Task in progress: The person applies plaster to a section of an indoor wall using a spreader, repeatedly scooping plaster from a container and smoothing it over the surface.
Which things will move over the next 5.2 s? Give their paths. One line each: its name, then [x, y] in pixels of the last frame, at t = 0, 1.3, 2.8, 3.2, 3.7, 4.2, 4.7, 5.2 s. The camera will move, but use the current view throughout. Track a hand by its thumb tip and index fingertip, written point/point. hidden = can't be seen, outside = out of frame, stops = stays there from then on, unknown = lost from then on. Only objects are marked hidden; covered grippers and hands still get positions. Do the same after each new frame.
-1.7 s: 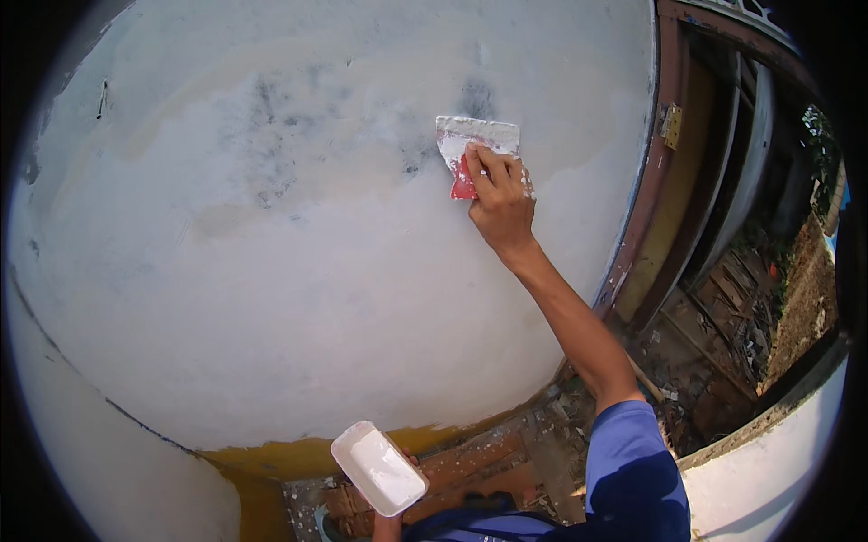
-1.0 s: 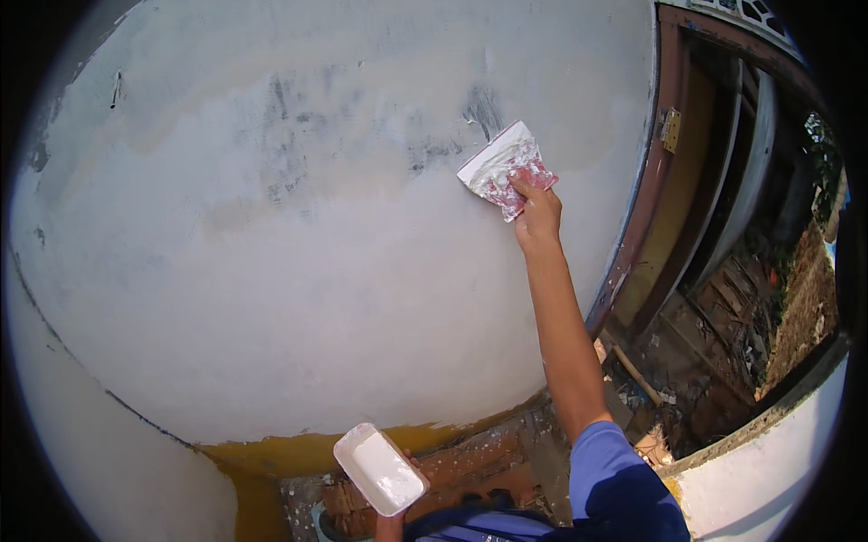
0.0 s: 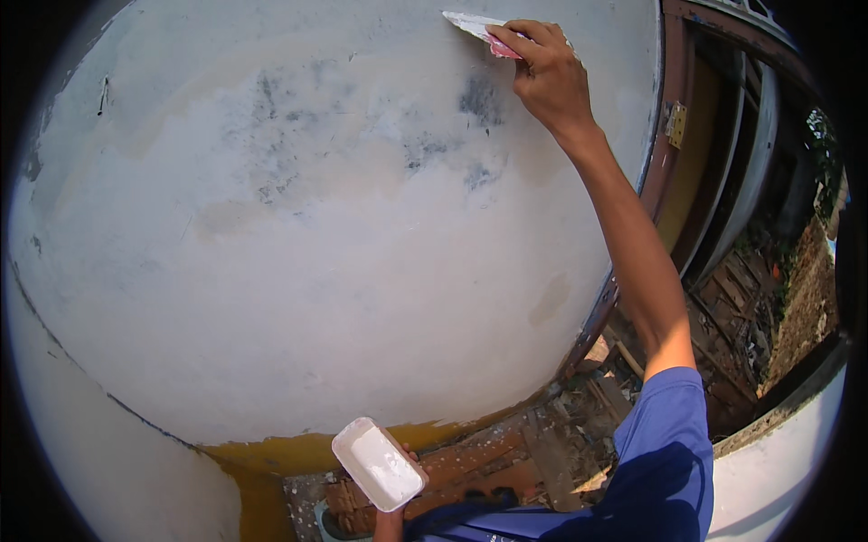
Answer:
red plaster spreader: [494, 35] [428, 187] [633, 54] [566, 95] [560, 86] [601, 93] [638, 37] [579, 25]
left hand: [368, 462]/[388, 445] [352, 470]/[383, 447] [348, 476]/[381, 452] unknown
right hand: [521, 75]/[491, 44] [452, 204]/[427, 184] [630, 67]/[633, 56] [588, 110]/[581, 93] [582, 106]/[572, 88] [609, 114]/[605, 97] [626, 55]/[629, 48] [584, 38]/[583, 22]

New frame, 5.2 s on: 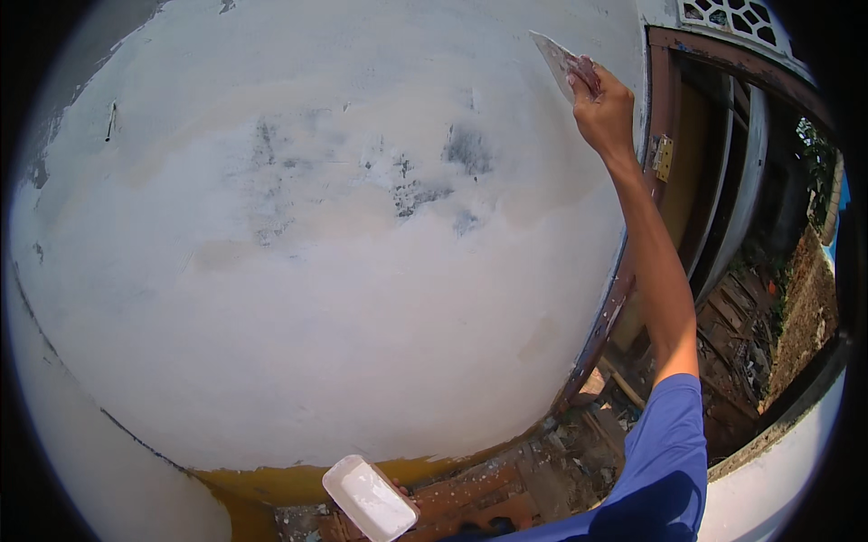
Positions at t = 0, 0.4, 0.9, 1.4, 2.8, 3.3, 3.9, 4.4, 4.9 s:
red plaster spreader: [567, 65] [457, 66] [445, 233] [359, 500] [416, 383] [431, 172] [418, 160] [439, 206] [455, 176]
white rectangular plaster container: hidden hidden [380, 507] [367, 512] [368, 489] [369, 494] [354, 509] stops
right hand: [572, 78]/[572, 62] [493, 80]/[475, 65] [472, 249]/[449, 227] [368, 502]/[363, 488] [429, 378]/[423, 369] [439, 210]/[432, 182] [447, 181]/[424, 161] [452, 239]/[432, 212] [467, 211]/[456, 181]

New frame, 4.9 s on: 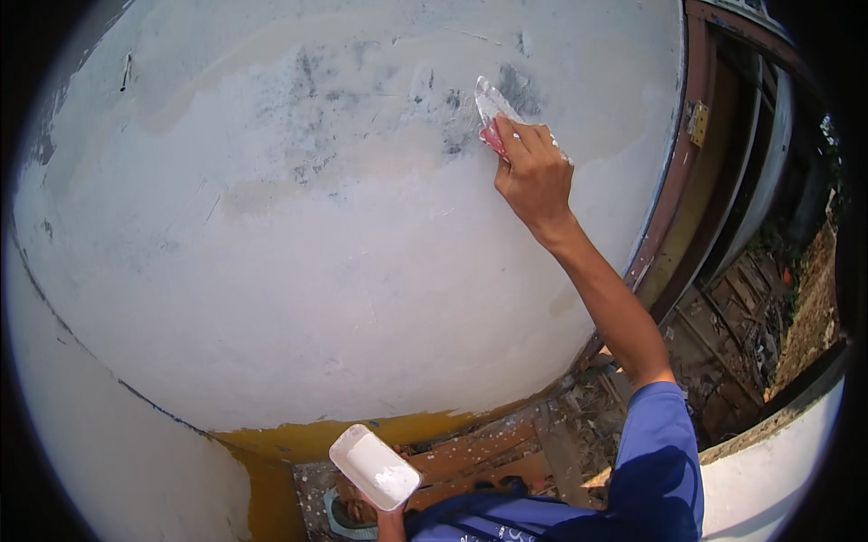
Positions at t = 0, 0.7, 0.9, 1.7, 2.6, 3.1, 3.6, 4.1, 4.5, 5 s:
red plaster spreader: [499, 117] [463, 173] [542, 116] [481, 64] [556, 29] [524, 95] [579, 100] [519, 106] [479, 129] [431, 178]
left hand: [353, 477]/[376, 448] [353, 472]/[374, 447] [356, 466]/[380, 440] [352, 467]/[376, 441] [364, 463]/[388, 441] [358, 468]/[383, 443] [363, 462]/[388, 441] [350, 471]/[377, 443] stops
right hand: [510, 152]/[501, 121] [481, 206]/[464, 178] [551, 149]/[540, 125] [512, 86]/[486, 67] [570, 77]/[561, 48] [524, 144]/[518, 107] [574, 138]/[568, 107] [538, 141]/[526, 110] [509, 156]/[488, 119] [445, 210]/[430, 174]

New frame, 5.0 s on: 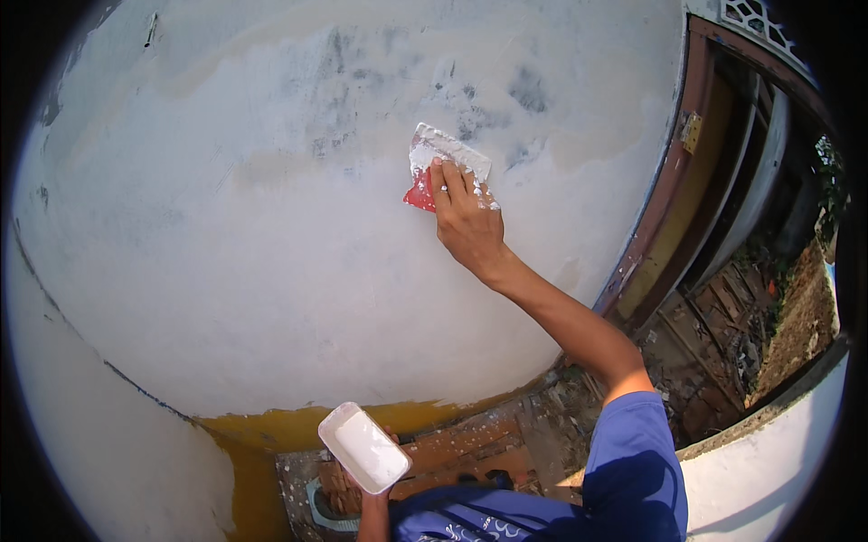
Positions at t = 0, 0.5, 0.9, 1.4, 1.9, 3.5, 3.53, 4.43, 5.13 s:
red plaster spreader: [445, 164] [463, 136] [466, 94] [495, 93] [465, 100] [449, 166] [455, 150] [466, 130] [539, 18]
right hand: [455, 195]/[445, 160] [479, 165]/[465, 132] [472, 134]/[466, 95] [504, 133]/[490, 95] [490, 139]/[463, 108] [479, 185]/[454, 159] [484, 172]/[461, 144] [487, 157]/[460, 126] [555, 61]/[533, 32]

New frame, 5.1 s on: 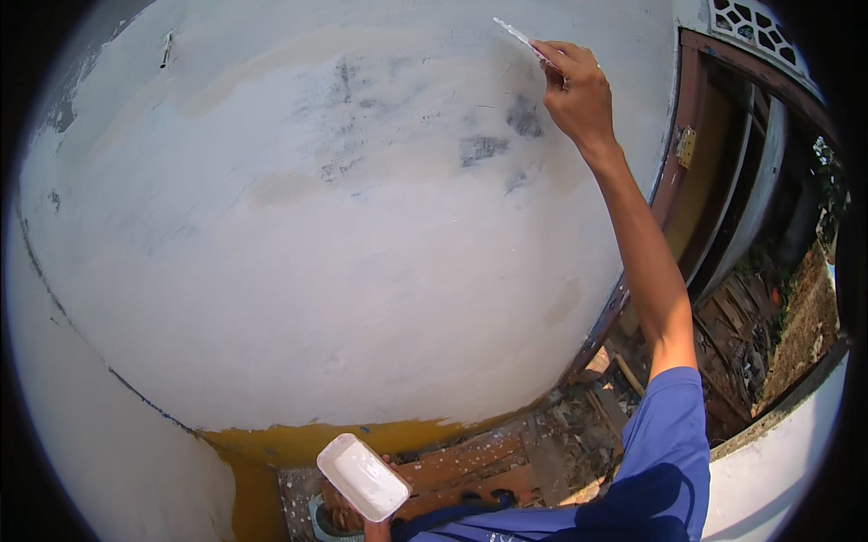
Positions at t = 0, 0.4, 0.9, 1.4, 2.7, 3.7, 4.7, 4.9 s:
red plaster spreader: [529, 45] [486, 200] [458, 207] [443, 205] [511, 44] [502, 122] [463, 117] [438, 201]
right hand: [545, 86]/[523, 59] [512, 208]/[488, 189] [487, 216]/[463, 195] [477, 210]/[454, 186] [520, 84]/[496, 57] [531, 137]/[512, 115] [487, 140]/[463, 116] [472, 206]/[442, 188]

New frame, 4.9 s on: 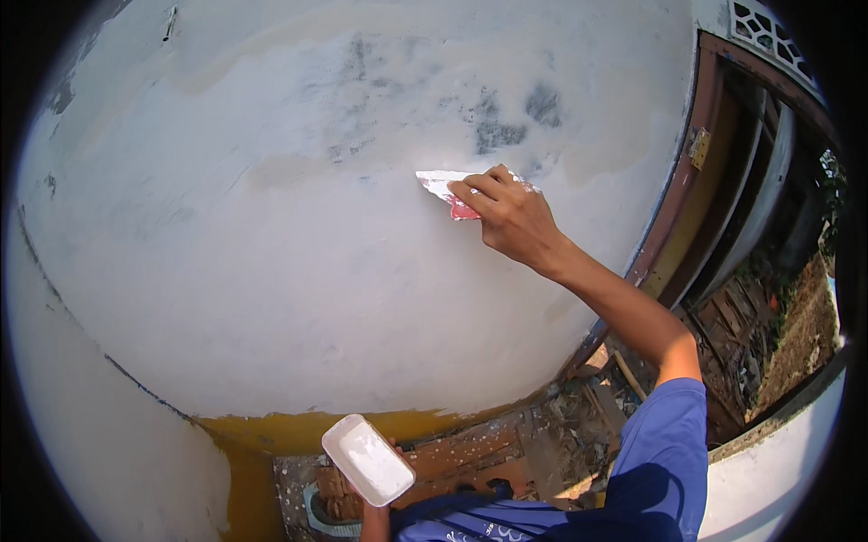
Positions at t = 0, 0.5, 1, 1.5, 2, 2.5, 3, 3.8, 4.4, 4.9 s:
red plaster spreader: [458, 190] [468, 200] [356, 442] [345, 461] [351, 468] [392, 447] [387, 449] [395, 445] [430, 423] [453, 380]
white rectangular plaster container: [368, 461] [364, 466] [367, 462] [356, 464] [376, 455] [395, 449] [400, 447] [397, 450] [401, 445] [399, 423]
left hand: [343, 472]/[371, 439] [337, 473]/[366, 442] [343, 475]/[356, 451] [338, 480]/[348, 454] [355, 475]/[366, 455] [367, 463]/[387, 439] [370, 458]/[389, 436] [364, 457]/[389, 434] [372, 449]/[393, 428] [372, 424]/[395, 404]
right hand: [494, 197]/[463, 177] [494, 221]/[474, 197] [367, 446]/[361, 432] [354, 465]/[342, 453] [361, 471]/[348, 462] [398, 456]/[394, 446] [394, 454]/[397, 448] [398, 448]/[398, 443] [430, 421]/[425, 416] [469, 372]/[459, 367]

